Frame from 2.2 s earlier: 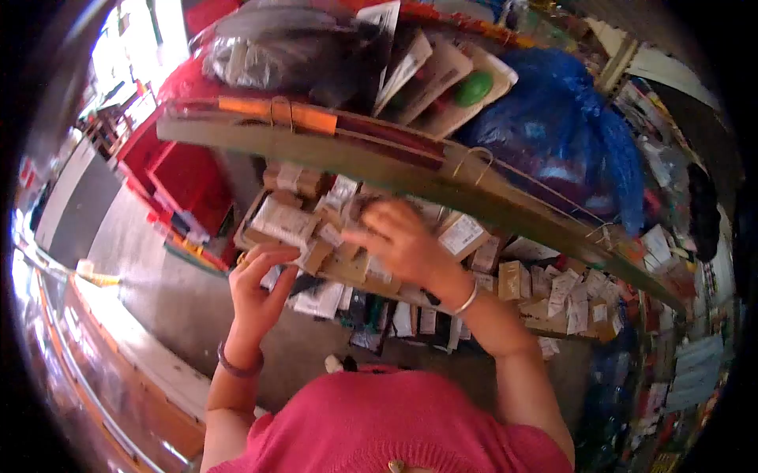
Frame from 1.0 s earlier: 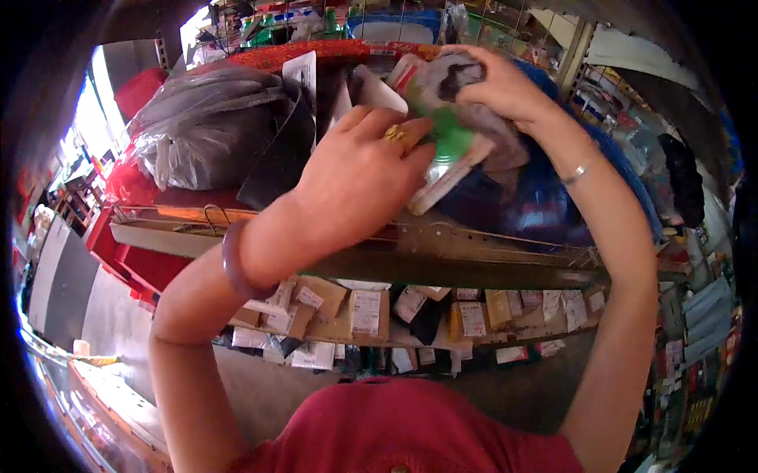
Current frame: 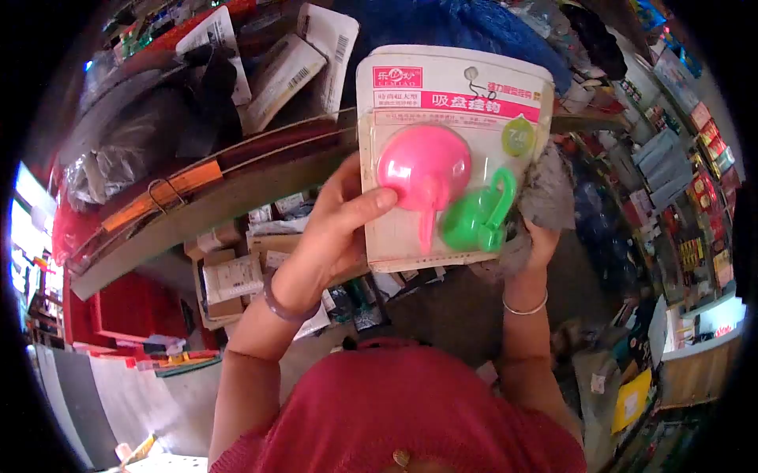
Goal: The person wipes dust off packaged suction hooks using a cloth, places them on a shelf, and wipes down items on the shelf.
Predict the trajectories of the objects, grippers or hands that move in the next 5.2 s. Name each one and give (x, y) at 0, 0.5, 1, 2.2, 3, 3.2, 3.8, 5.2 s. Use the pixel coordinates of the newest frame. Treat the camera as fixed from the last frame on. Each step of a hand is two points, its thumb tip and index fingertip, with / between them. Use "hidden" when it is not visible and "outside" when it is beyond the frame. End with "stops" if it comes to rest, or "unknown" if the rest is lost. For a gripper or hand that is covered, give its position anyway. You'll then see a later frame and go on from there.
gray cleaning cloth: (542, 201) (545, 179) (513, 180) (492, 196) (492, 209) (537, 191) (495, 232) (459, 224)
pack of pink and green suction hooks: (450, 163) (463, 208) (438, 206) (404, 170) (389, 171) (394, 180) (398, 180) (373, 159)
left hand: (398, 195)/(389, 148) (440, 248)/(442, 195) (420, 251)/(428, 193) (412, 234)/(384, 168) (381, 232)/(365, 176) (383, 235)/(364, 177) (427, 265)/(386, 194) (349, 204)/(380, 173)
right hand: (513, 205)/(529, 174) (542, 212)/(544, 179) (526, 215)/(510, 190) (478, 226)/(478, 198) (484, 235)/(480, 218) (535, 206)/(551, 174) (480, 226)/(509, 186) (452, 242)/(462, 202)

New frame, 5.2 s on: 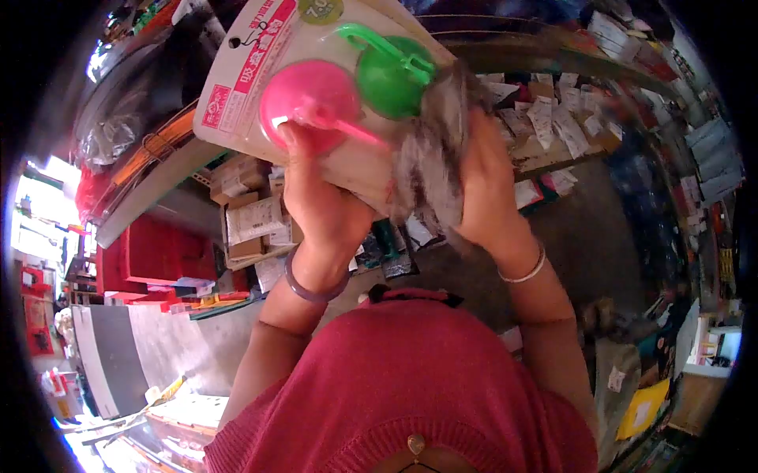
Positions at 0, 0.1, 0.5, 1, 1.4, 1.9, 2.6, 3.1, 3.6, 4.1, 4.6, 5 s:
gray cleaning cloth: (434, 151) (402, 195) (383, 185) (426, 194) (411, 198) (377, 153) (348, 121) (382, 173) (401, 169) (357, 150) (373, 180) (512, 197)
pack of pink and green suction hooks: (332, 83) (329, 77) (309, 80) (303, 84) (309, 89) (397, 95) (358, 77) (352, 80) (329, 76) (359, 87) (334, 89) (378, 142)
yellowed pack of pink and green suction hooks: hidden (451, 103) (424, 104) (408, 123) hidden hidden hidden hidden hidden hidden hidden (299, 73)
left hand: (276, 128)/(324, 94) (275, 129)/(319, 101) (277, 120)/(317, 101) (262, 124)/(302, 93) (283, 145)/(310, 101) (362, 160)/(363, 116) (342, 135)/(371, 108) (270, 126)/(339, 91) (250, 136)/(304, 80) (300, 123)/(331, 91) (266, 122)/(301, 82) (300, 131)/(328, 111)
right hand: (425, 173)/(436, 124) (413, 215)/(411, 175) (397, 211)/(386, 179) (418, 204)/(436, 145) (420, 206)/(423, 131) (379, 208)/(377, 137) (325, 188)/(355, 124) (366, 225)/(379, 191) (395, 216)/(403, 192) (369, 188)/(364, 169) (395, 202)/(385, 192) (531, 179)/(534, 139)

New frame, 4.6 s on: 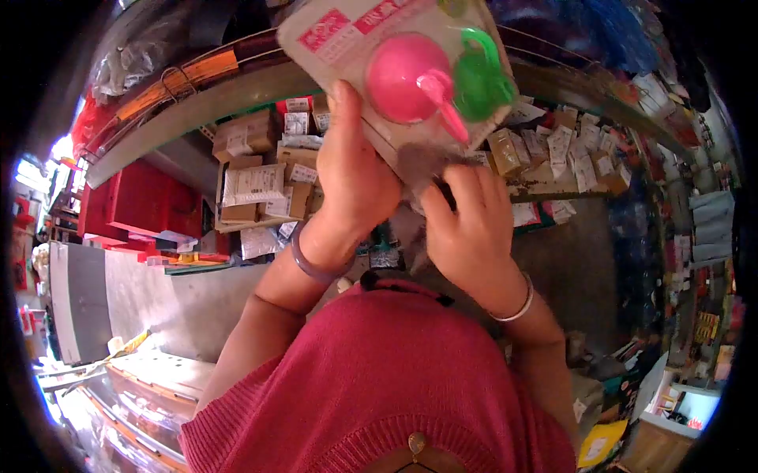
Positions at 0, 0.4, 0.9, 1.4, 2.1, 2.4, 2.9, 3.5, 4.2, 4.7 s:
gray cleaning cloth: (422, 177) (538, 224) (461, 175) (479, 168) (514, 146) (567, 164) (548, 247) (555, 20) (523, 230) (477, 273)
pack of pink and green suction hooks: (415, 71) (436, 139) (472, 244) (468, 249) (455, 211) (454, 212) (478, 194) outside hidden hidden
yellowed pack of pink and green suction hooks: hidden (371, 42) (423, 189) (429, 182) (393, 147) (383, 144) (395, 141) (375, 167) (436, 188) (411, 184)
left hand: (330, 83)/(376, 52) (357, 104)/(388, 91) (441, 269)/(452, 212) (435, 263)/(453, 213) (418, 232)/(427, 184) (405, 236)/(416, 185) (417, 211)/(416, 163) (336, 186)/(344, 156) (395, 202)/(418, 185) (364, 210)/(385, 189)
right hand: (439, 205)/(432, 193) (561, 211)/(572, 175) (477, 231)/(463, 206) (494, 201)/(482, 186) (515, 182)/(523, 155) (564, 166)/(583, 143) (529, 227)/(539, 189) outside (516, 188)/(514, 183) (474, 250)/(476, 228)

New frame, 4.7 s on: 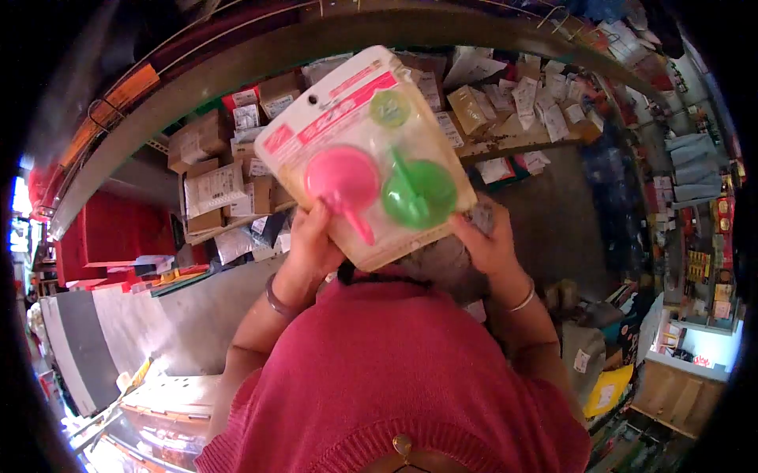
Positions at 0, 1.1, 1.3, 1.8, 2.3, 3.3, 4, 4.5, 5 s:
gray cleaning cloth: (456, 248) (494, 185) (492, 192) (488, 196) (491, 178) (447, 148) (499, 154) (412, 154) (409, 175)
yellowed pack of pink and green suction hooks: (367, 163) (390, 169) (386, 164) (385, 141) (388, 149) (411, 187) (379, 121) (360, 101) (351, 90)
left hand: (318, 203)/(339, 172) (335, 169)/(343, 149) (331, 169)/(340, 149) (330, 160)/(336, 132) (330, 168)/(334, 141) (387, 178)/(401, 182) (344, 141)/(359, 113) (315, 143)/(322, 103) (284, 114)/(304, 84)
right hand: (449, 225)/(447, 198) (495, 191)/(478, 136) (491, 190)/(482, 135) (476, 182)/(488, 167) (477, 155)/(490, 142) (461, 156)/(432, 137) (522, 149)/(534, 94) (407, 182)/(405, 128) (433, 189)/(411, 161)

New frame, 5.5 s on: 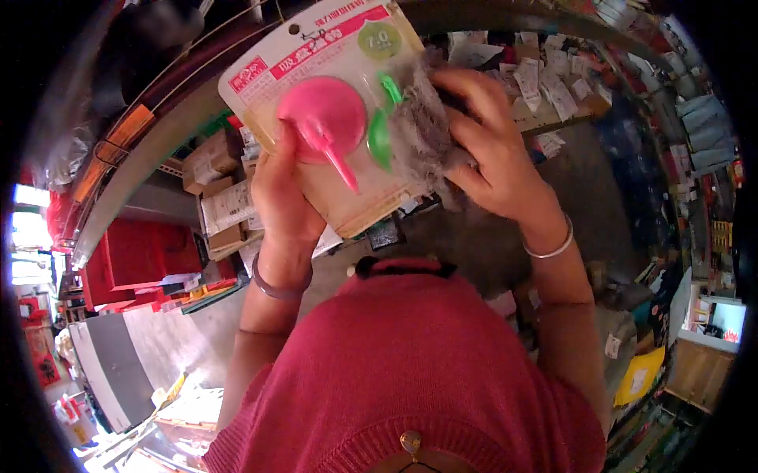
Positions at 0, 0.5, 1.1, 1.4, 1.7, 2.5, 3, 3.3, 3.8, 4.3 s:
gray cleaning cloth: (424, 132) (446, 142) (416, 162) (400, 129) (418, 180) (416, 146) (333, 155) (370, 164) (465, 137) (483, 154)
yellowed pack of pink and green suction hooks: (338, 116) (352, 124) (324, 103) (324, 114) (300, 104) (352, 130) (343, 96) (347, 93) (298, 89) (376, 110)
left hand: (276, 121)/(299, 94) (286, 133)/(312, 109) (278, 155)/(276, 117) (320, 179)/(315, 133) (274, 163)/(275, 125) (323, 149)/(342, 128) (303, 145)/(339, 117) (290, 140)/(327, 113) (215, 148)/(255, 96) (214, 202)/(282, 121)
right hand: (450, 153)/(432, 102) (459, 168)/(455, 136) (427, 175)/(423, 161) (412, 165)/(406, 140) (447, 178)/(438, 145) (433, 76)/(426, 10) (350, 175)/(324, 132) (382, 201)/(366, 182) (472, 148)/(473, 117) (458, 113)/(455, 104)

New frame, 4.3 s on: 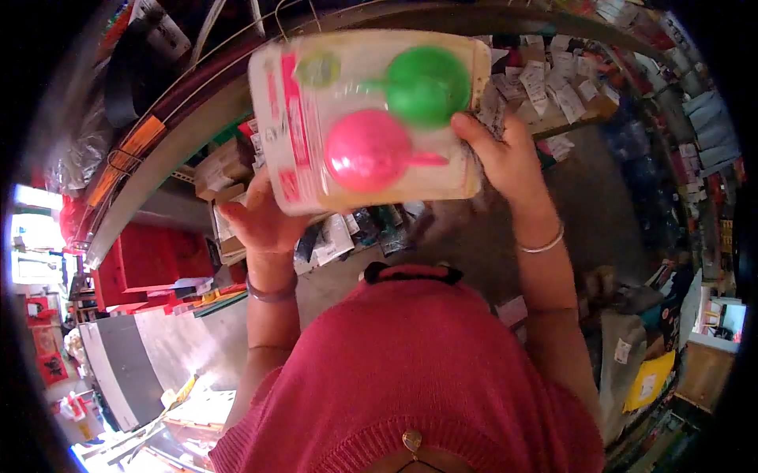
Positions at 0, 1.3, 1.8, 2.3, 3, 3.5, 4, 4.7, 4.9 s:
gray cleaning cloth: (480, 160) (445, 165) (457, 172) (503, 162) (339, 158) (352, 178) (373, 183) (476, 207) (519, 142)
yellowed pack of pink and green suction hooks: (373, 121) (372, 108) (369, 100) (380, 115) (371, 91) (363, 94) (339, 101) (360, 132) (356, 126)
left hand: (223, 209)/(286, 133) (338, 158)/(329, 133) (336, 156)/(329, 135) (339, 163)/(335, 146) (285, 165)/(344, 127) (233, 176)/(319, 112) (228, 180)/(306, 112) (243, 145)/(270, 87) (243, 142)/(265, 91)
right hand: (454, 120)/(452, 112) (448, 186)/(445, 167) (477, 179)/(466, 166) (537, 118)/(532, 85) (366, 220)/(347, 178) (376, 211)/(355, 187) (386, 220)/(371, 196) (478, 186)/(489, 158) (585, 148)/(573, 118)

